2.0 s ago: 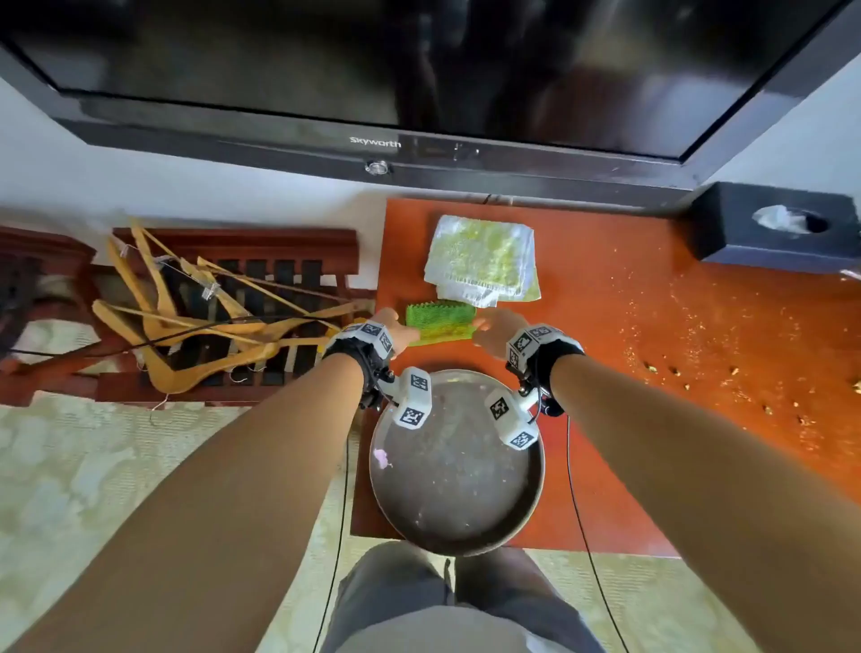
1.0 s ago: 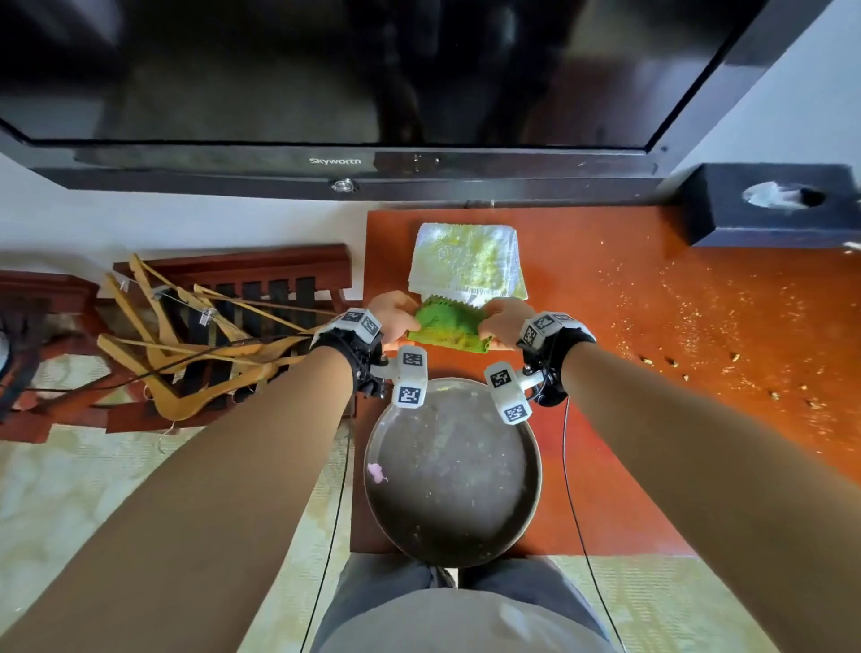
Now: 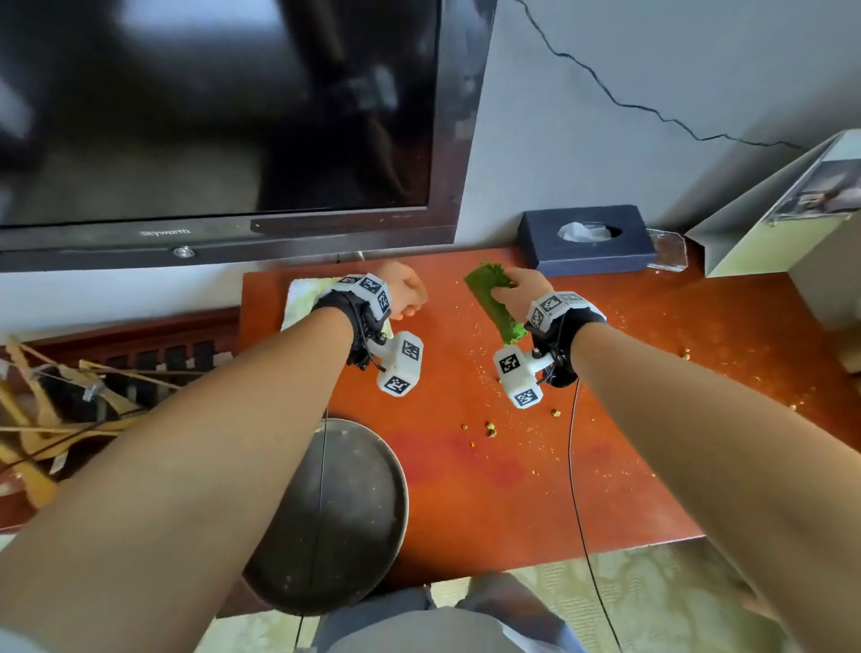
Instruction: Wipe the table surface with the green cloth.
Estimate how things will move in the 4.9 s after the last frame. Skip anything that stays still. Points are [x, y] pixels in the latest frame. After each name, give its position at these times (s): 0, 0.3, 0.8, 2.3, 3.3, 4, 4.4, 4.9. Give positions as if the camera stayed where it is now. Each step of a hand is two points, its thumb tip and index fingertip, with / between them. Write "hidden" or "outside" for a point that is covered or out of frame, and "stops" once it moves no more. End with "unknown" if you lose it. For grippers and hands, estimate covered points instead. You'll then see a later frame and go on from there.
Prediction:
green cloth: [494, 299] [519, 290] [506, 253] [495, 262] [461, 359] [419, 348] [441, 410] [445, 331]
left hand: [420, 299]/[423, 301] [430, 305]/[424, 311] [428, 324]/[414, 297] [429, 357]/[422, 292] [421, 354]/[412, 320] [397, 406]/[391, 336] [395, 414]/[388, 342] [401, 420]/[389, 346]
right hand: [494, 291]/[491, 294] [518, 282]/[520, 289] [517, 262]/[512, 259] [503, 265]/[495, 263] [473, 344]/[454, 353] [440, 336]/[412, 340] [451, 386]/[429, 408] [456, 321]/[441, 325]

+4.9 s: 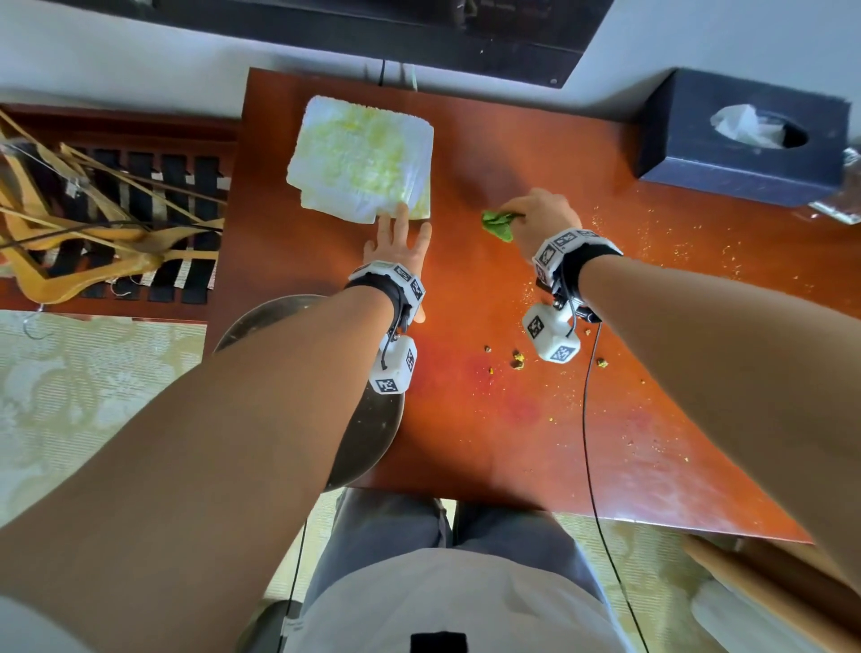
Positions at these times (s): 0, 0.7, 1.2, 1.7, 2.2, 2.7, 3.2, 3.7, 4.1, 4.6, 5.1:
green cloth: [500, 225] [513, 330] [649, 219] [663, 197] [587, 254] [581, 214] [577, 308] [692, 275] [775, 232] [715, 223] [631, 290]
left hand: [414, 321]/[422, 224] [436, 279]/[440, 232] [523, 266]/[532, 207] [527, 271]/[553, 184] [529, 271]/[554, 183] [527, 270]/[552, 185] [521, 269]/[543, 208] [564, 271]/[576, 220] [603, 282]/[623, 206] [603, 295]/[616, 210] [600, 302]/[611, 210]
right hand: [520, 215]/[497, 215] [545, 313]/[504, 318] [665, 224]/[652, 212] [675, 204]/[664, 192] [603, 242]/[575, 236] [606, 215]/[573, 203] [610, 294]/[566, 293] [710, 269]/[694, 259] [789, 245]/[769, 229] [735, 224]/[713, 206] [651, 275]/[620, 275]

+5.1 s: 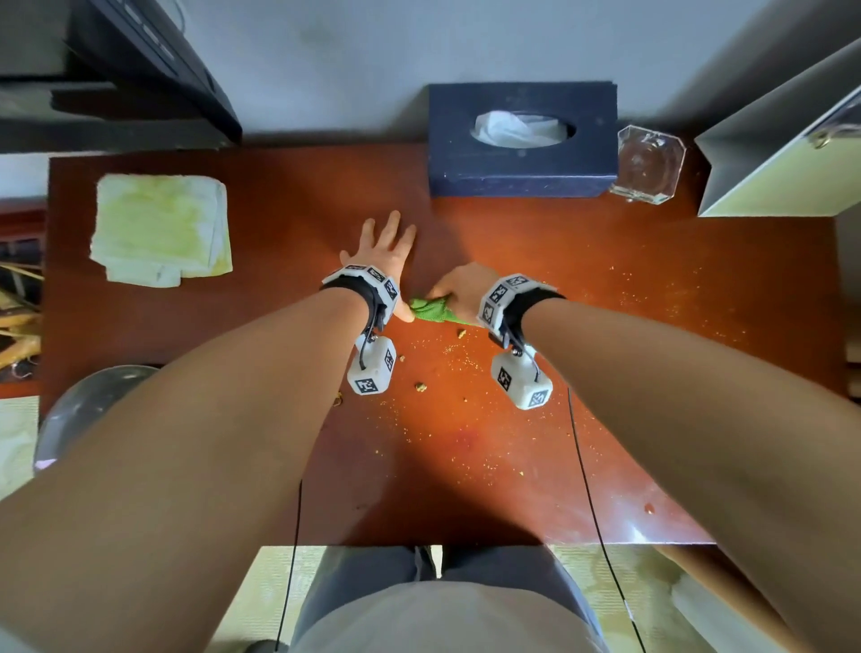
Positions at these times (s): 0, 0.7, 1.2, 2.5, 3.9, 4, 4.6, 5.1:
green cloth: [435, 310] [457, 286] [446, 343] [605, 246] [542, 324] [531, 342] [619, 332] [770, 288]
left hand: [408, 326]/[410, 231] [406, 323]/[409, 233] [408, 321]/[409, 235] [493, 328]/[509, 240] [497, 327]/[510, 238] [496, 327]/[509, 239] [533, 310]/[544, 255] [596, 331]/[619, 258]
right hand: [448, 292]/[424, 296] [481, 277]/[451, 271] [465, 324]/[434, 330] [621, 256]/[600, 233] [565, 320]/[533, 305] [557, 337]/[522, 328] [621, 326]/[616, 304] [791, 305]/[771, 284]

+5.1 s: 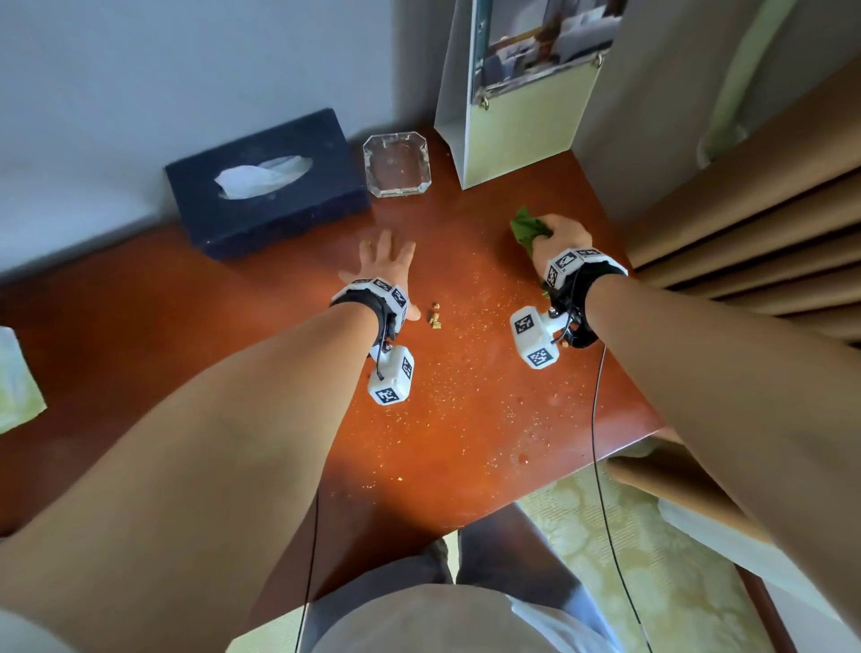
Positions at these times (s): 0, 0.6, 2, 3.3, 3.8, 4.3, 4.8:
green cloth: [527, 229] [472, 228] [438, 323] [484, 324] [570, 253] [496, 334] [586, 318]
left hand: [414, 321]/[410, 249] [415, 325]/[406, 242] [398, 313]/[396, 263] [448, 333]/[454, 248] [448, 338]/[455, 255] [445, 332]/[455, 258] [501, 317]/[506, 271]
right hand: [545, 237]/[529, 225] [486, 225]/[465, 217] [448, 315]/[429, 320] [503, 312]/[471, 311] [584, 262]/[569, 243] [516, 330]/[483, 313] [597, 311]/[584, 303]

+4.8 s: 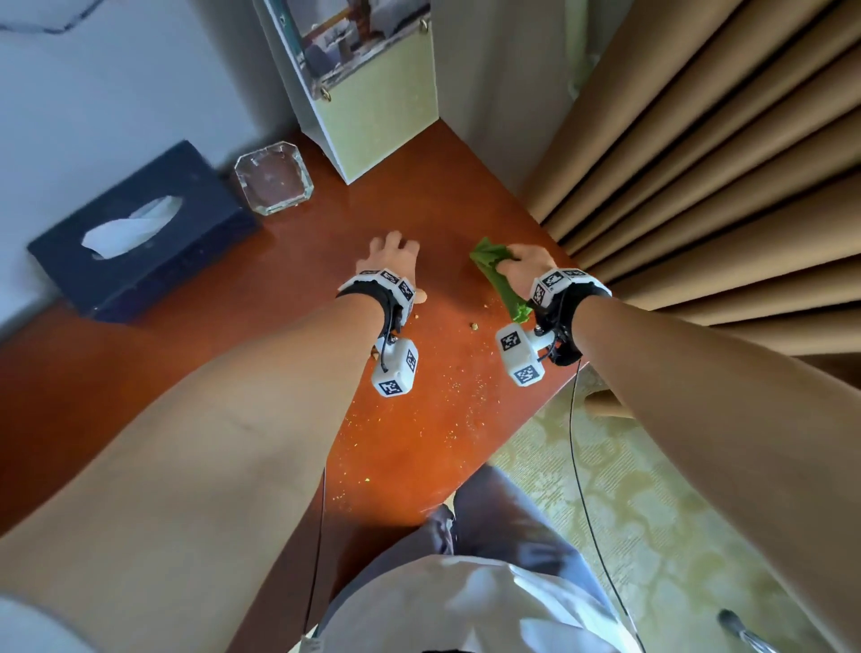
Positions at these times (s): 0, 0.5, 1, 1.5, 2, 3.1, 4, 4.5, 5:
green cloth: [496, 273] [548, 257] [455, 331] [589, 275] [510, 330] [526, 360] [428, 287] [407, 296] [382, 377]
left hand: [418, 297]/[412, 252] [438, 304]/[438, 237] [414, 294]/[434, 239] [468, 307]/[474, 249] [464, 300]/[479, 252] [481, 324]/[494, 263] [335, 319]/[324, 281] [337, 345]/[309, 285] [323, 349]/[306, 294]
right hand: [503, 264]/[491, 260] [560, 252]/[552, 227] [472, 322]/[444, 315] [597, 284]/[590, 265] [531, 325]/[499, 309] [545, 357]/[519, 329] [442, 289]/[420, 280] [426, 295]/[400, 277] [385, 358]/[363, 364]

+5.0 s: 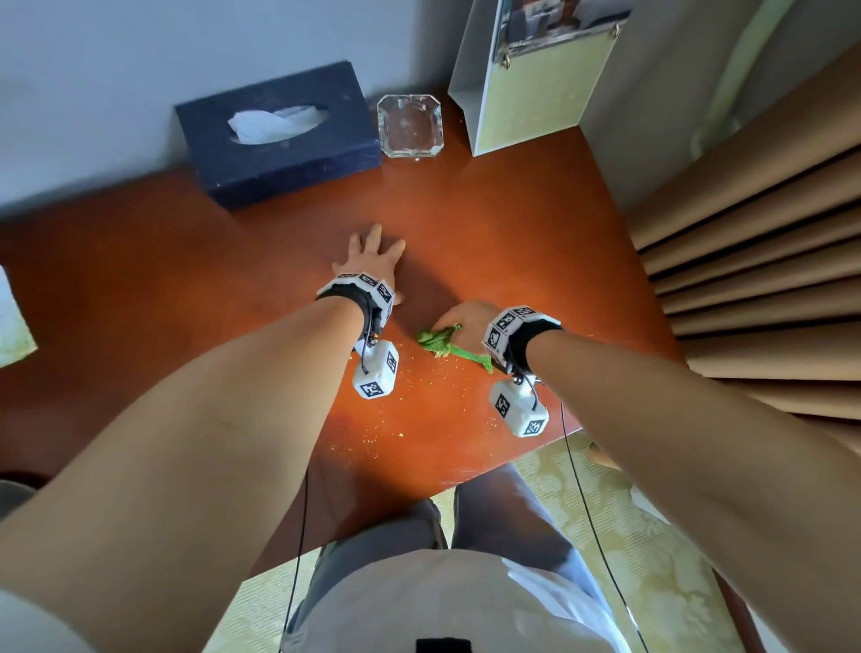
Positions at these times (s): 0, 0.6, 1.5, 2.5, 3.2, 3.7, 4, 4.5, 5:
green cloth: [447, 345] [407, 264] [319, 257] [279, 327] [233, 387] [180, 356] [155, 352] [194, 425] [139, 457]
left hand: [400, 300]/[401, 243] [323, 311]/[305, 259] [259, 325]/[223, 286] [194, 368]/[181, 325] [187, 386]/[172, 335] [83, 414]/[88, 423] [122, 453]/[89, 396] [123, 467]/[90, 407] [143, 516]/[82, 429]
right hand: [457, 328]/[431, 327] [422, 260]/[400, 249] [334, 255]/[315, 252] [281, 314]/[271, 315] [250, 368]/[225, 382] [189, 343]/[178, 344] [166, 344]/[150, 341] [186, 407]/[179, 416] [141, 431]/[125, 454]

